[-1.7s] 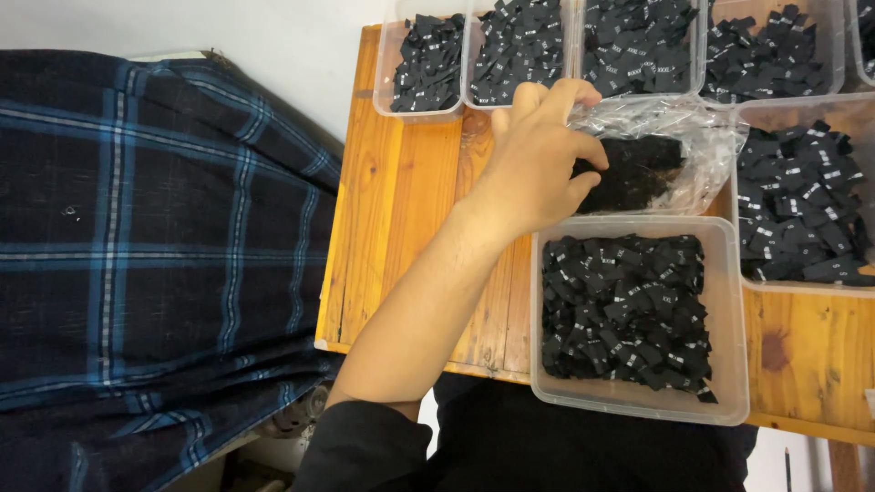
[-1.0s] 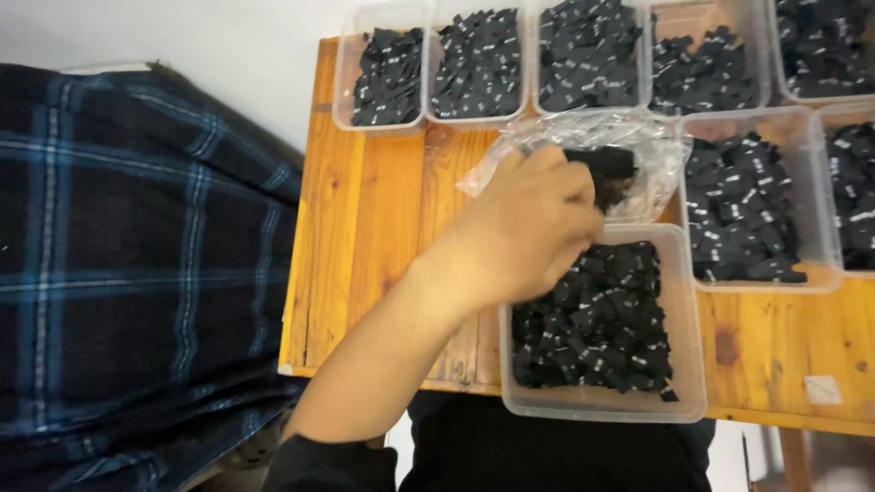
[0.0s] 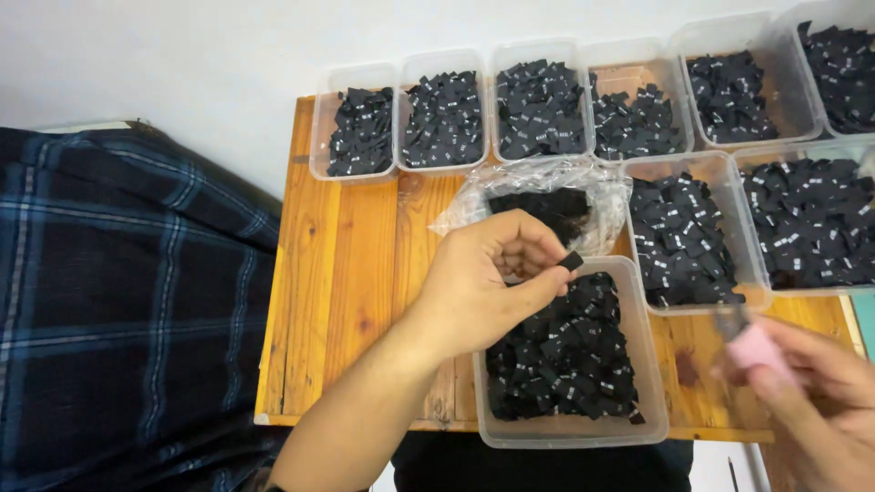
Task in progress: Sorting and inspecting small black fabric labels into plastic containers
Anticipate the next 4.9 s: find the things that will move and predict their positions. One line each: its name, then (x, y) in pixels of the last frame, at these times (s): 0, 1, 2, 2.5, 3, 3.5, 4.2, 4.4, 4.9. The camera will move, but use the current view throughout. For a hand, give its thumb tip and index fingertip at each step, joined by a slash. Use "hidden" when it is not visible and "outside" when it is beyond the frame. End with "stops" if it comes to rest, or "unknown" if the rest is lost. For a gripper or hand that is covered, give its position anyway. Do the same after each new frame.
pink thread snips: (749, 344) (604, 282) (598, 288) (598, 290) (596, 289) (596, 289) (596, 289) (595, 288) (589, 291)
small black fabric label: (571, 261) (554, 250) (570, 260) (569, 261) (567, 261) (568, 262) (566, 262) (564, 263) (563, 270)
left hand: (571, 277)/(562, 265) (551, 252)/(557, 252) (559, 258)/(567, 261) (560, 261)/(566, 265) (559, 261)/(565, 267) (560, 262)/(566, 268) (556, 261)/(562, 266) (556, 264)/(561, 267) (558, 270)/(560, 277)
right hand: (760, 377)/(752, 316) (600, 292)/(588, 271) (596, 298)/(577, 282) (596, 299)/(581, 290) (595, 297)/(582, 294) (592, 298)/(583, 298) (598, 296)/(586, 292) (596, 297)/(580, 289) (590, 301)/(579, 299)

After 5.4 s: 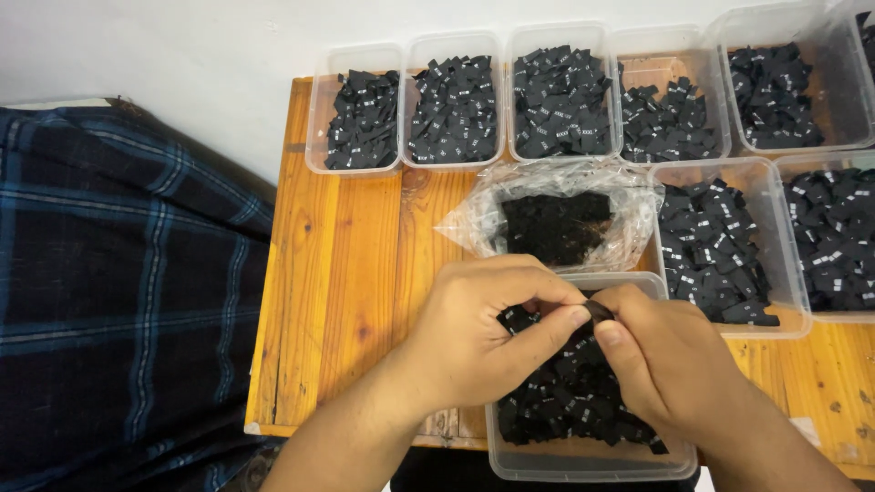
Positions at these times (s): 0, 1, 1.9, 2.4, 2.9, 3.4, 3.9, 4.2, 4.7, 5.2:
pink thread snips: (604, 314) (638, 288) (658, 267) (651, 271) (654, 259) (651, 266) (657, 259) (650, 266) (645, 269) (638, 260)
small black fabric label: (589, 307) (565, 270) (587, 264) (581, 262) (556, 254) (587, 264) (588, 262) (587, 266) (585, 274) (574, 262)
left hand: (583, 308)/(582, 316) (564, 274)/(568, 258) (580, 274)/(573, 260) (580, 274)/(589, 244) (562, 265)/(567, 240) (582, 272)/(591, 260) (579, 270)/(585, 259) (585, 275)/(588, 262) (579, 277)/(580, 275) (575, 270)/(576, 259)
right hand: (605, 326)/(595, 321) (590, 300)/(600, 282) (607, 264)/(609, 270) (601, 275)/(608, 273) (609, 268)/(607, 258) (599, 268)/(605, 267) (609, 262)/(609, 264) (602, 267)/(607, 269) (597, 281)/(598, 279) (614, 273)/(594, 261)

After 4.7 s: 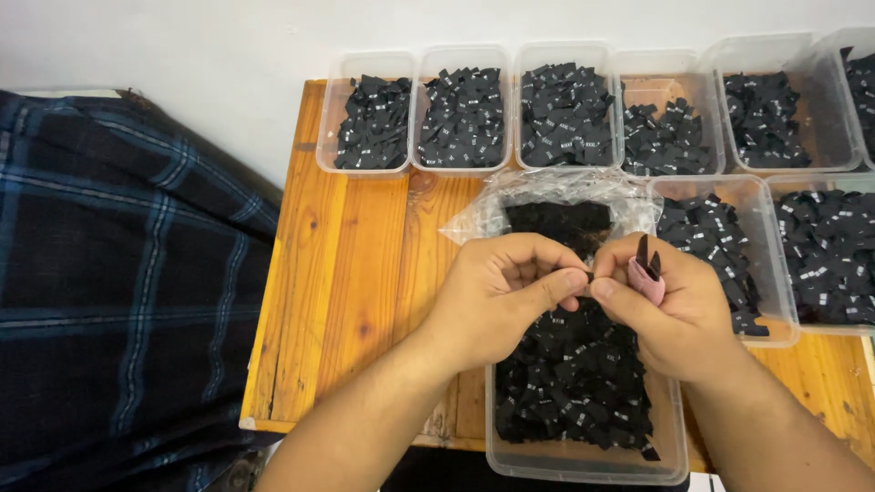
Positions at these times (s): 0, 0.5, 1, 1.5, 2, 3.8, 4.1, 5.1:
pink thread snips: (645, 273) (639, 265) (694, 266) (729, 240) (708, 247) hidden hidden (750, 253)
small black fabric label: (588, 276) (579, 263) (561, 237) (472, 170) hidden hidden hidden hidden
left hand: (584, 278)/(584, 277) (580, 271)/(581, 261) (552, 244)/(566, 225) (471, 183)/(468, 169) (373, 150)/(379, 137) (419, 185)/(434, 159) (506, 232)/(514, 233) (573, 305)/(577, 307)
right hand: (599, 284)/(600, 282) (616, 276)/(596, 265) (712, 276)/(651, 256) (706, 250)/(674, 237) (664, 245)/(656, 240) unknown

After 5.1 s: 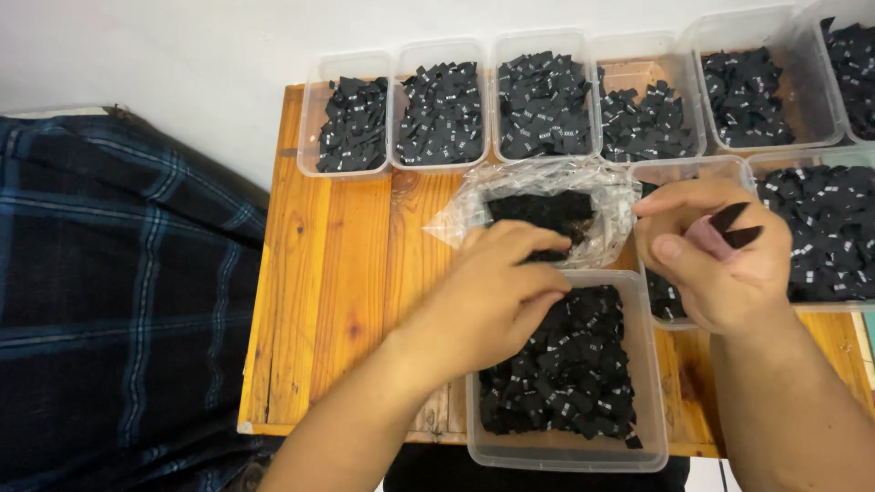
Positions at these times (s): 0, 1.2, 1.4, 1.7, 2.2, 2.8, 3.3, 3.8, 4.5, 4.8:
pink thread snips: (719, 232) (607, 246) (607, 241) (604, 241) (606, 240) (607, 241) (605, 239) (608, 239) (610, 241) (627, 264)
small black fabric label: hidden (517, 228) (516, 235) (512, 228) (521, 240) (418, 163) hidden hidden hidden hidden
left hand: (551, 294)/(556, 295) (523, 239)/(523, 213) (521, 238)/(527, 227) (516, 236)/(516, 224) (530, 252)/(528, 229) (428, 164)/(433, 152) (493, 209)/(491, 207) (483, 315)/(501, 323) (527, 310)/(514, 321) (542, 284)/(543, 288)
right hand: (655, 244)/(640, 209) (596, 256)/(585, 239) (595, 252)/(583, 236) (595, 251)/(582, 233) (593, 252)/(581, 232) (593, 251)/(581, 229) (592, 249)/(579, 228) (592, 247)/(581, 227) (590, 253)/(578, 217) (583, 284)/(573, 252)

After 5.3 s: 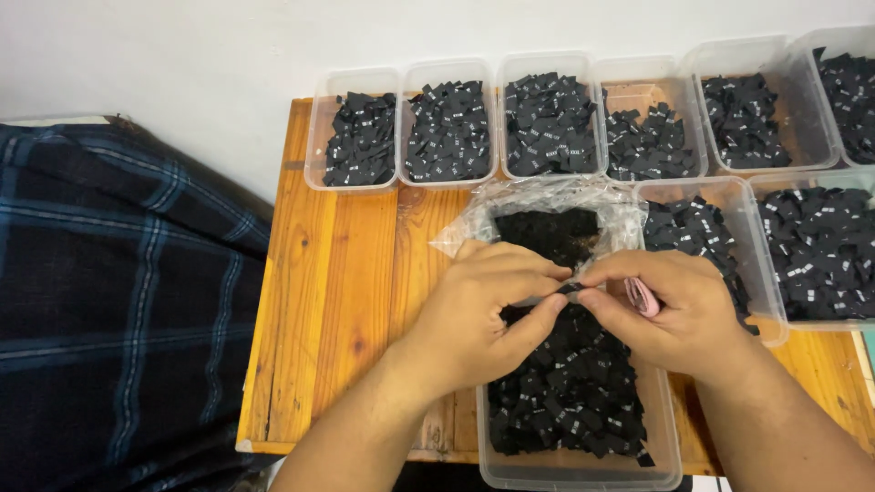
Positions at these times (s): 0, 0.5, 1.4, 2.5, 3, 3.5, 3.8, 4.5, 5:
pink thread snips: (641, 295) (645, 308) (649, 292) (656, 282) (663, 274) (671, 262) stops
small black fabric label: (570, 288) (573, 290) (574, 290) (582, 287) (586, 280) (527, 201) hidden hidden hidden
left hand: (564, 300)/(567, 299) (567, 297)/(580, 273) (581, 299)/(582, 284) (568, 293)/(572, 277) (563, 286)/(566, 266) (514, 209)/(517, 198) (520, 162)/(529, 157) (576, 244)/(581, 242) (525, 324)/(536, 334)
right hand: (581, 295)/(585, 281) (584, 295)/(585, 284) (593, 293)/(595, 295) (603, 284)/(603, 287) (610, 274)/(610, 277) (630, 256)/(623, 229) (635, 250)/(633, 222) (631, 246)/(631, 221) (627, 247)/(627, 222)

